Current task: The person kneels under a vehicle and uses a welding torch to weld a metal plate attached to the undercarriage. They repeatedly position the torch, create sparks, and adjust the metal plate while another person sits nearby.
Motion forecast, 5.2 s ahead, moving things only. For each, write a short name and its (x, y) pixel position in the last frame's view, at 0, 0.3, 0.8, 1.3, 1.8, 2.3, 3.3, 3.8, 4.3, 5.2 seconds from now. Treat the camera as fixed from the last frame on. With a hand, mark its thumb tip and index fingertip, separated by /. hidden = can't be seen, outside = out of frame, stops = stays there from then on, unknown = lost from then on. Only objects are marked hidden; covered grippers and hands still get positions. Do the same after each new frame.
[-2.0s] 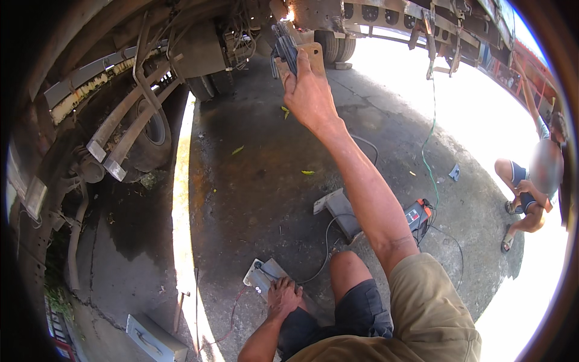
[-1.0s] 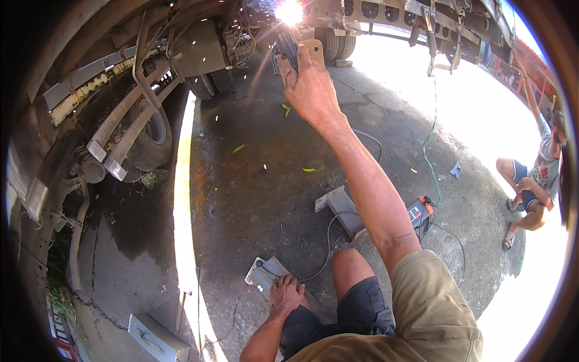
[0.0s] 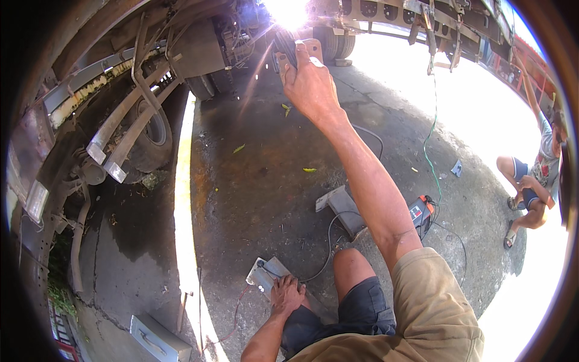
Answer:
black welding electrode holder: (286, 43) (286, 43) (285, 41) (284, 41) (308, 32) (287, 47) (290, 44) (289, 41) stops
right hand: (289, 69)/(303, 46) (291, 67)/(303, 45) (291, 69)/(301, 44) (289, 69)/(301, 44) (299, 51)/(300, 50) (293, 67)/(300, 43) (295, 66)/(304, 43) (292, 61)/(302, 42) (295, 63)/(304, 42) (297, 60)/(303, 37)

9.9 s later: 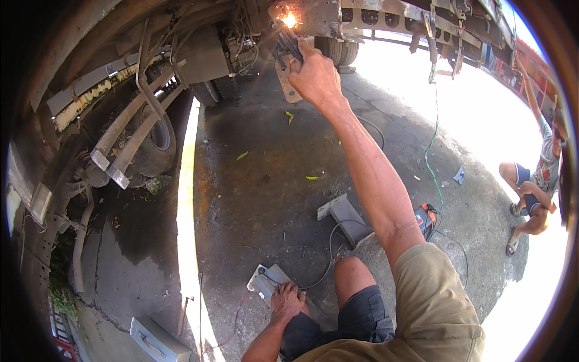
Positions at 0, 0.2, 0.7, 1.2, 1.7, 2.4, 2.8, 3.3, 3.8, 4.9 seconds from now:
black welding electrode holder: (290, 45) (293, 47) (291, 46) (292, 43) (291, 42) (291, 43) (290, 46) (289, 42) (290, 42) (282, 56)
right hand: (293, 63)/(302, 42) (291, 63)/(302, 45) (292, 60)/(304, 40) (295, 60)/(305, 41) (295, 59)/(304, 39) (294, 58)/(303, 41) (287, 61)/(297, 42) (288, 59)/(301, 40) (289, 59)/(301, 41) (294, 84)/(298, 54)

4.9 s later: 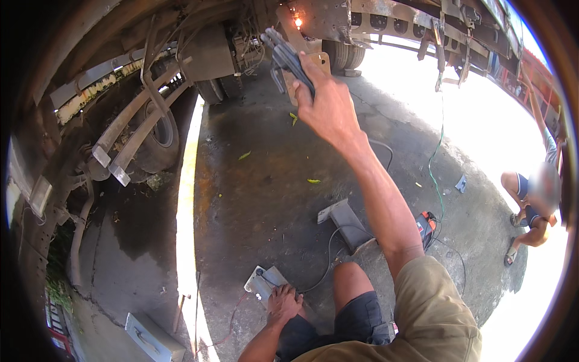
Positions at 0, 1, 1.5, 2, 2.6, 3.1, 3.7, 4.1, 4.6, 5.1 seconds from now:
black welding electrode holder: (288, 58) (358, 237) (314, 226) (304, 244) (304, 239) stops
right hand: (299, 87)/(304, 56) (368, 257)/(368, 231) (332, 239)/(321, 218) (308, 255)/(303, 250) (304, 287)/(300, 275) (348, 325)/(346, 314) (353, 315)/(351, 308) stops

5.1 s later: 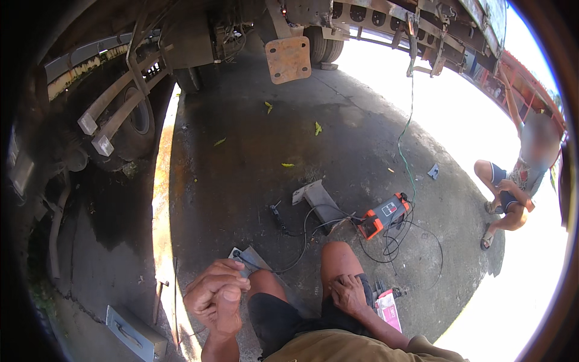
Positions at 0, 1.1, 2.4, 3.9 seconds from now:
left hand: (232, 288)/(243, 282) (275, 305)/(268, 293) (281, 304)/(274, 296) (293, 301)/(286, 293)
right hand: (332, 288)/(330, 282) (325, 218)/(330, 210) (321, 243)/(328, 230) (374, 175)/(377, 164)

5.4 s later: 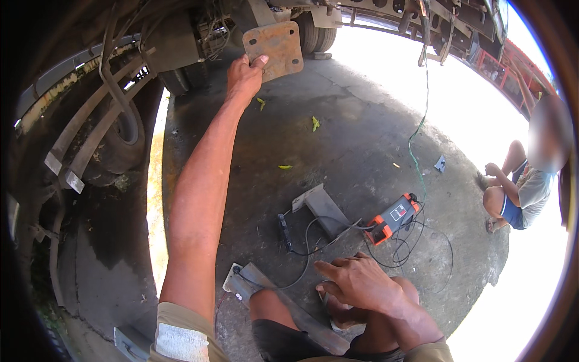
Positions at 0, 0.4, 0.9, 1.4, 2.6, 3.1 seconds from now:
white power strip with black plug: (232, 277) (232, 277) (232, 277) (232, 277) (236, 269) (187, 275)
left hand: (265, 55)/(255, 62) (263, 62)/(249, 66) (228, 213)/(220, 210) (249, 290)/(246, 289) (236, 285)/(223, 278) (196, 286)/(189, 288)
right hand: (320, 290)/(319, 265) (322, 288)/(323, 262) (368, 232)/(374, 212) (350, 220)/(355, 207) (365, 243)/(367, 231) (363, 254)/(368, 241)

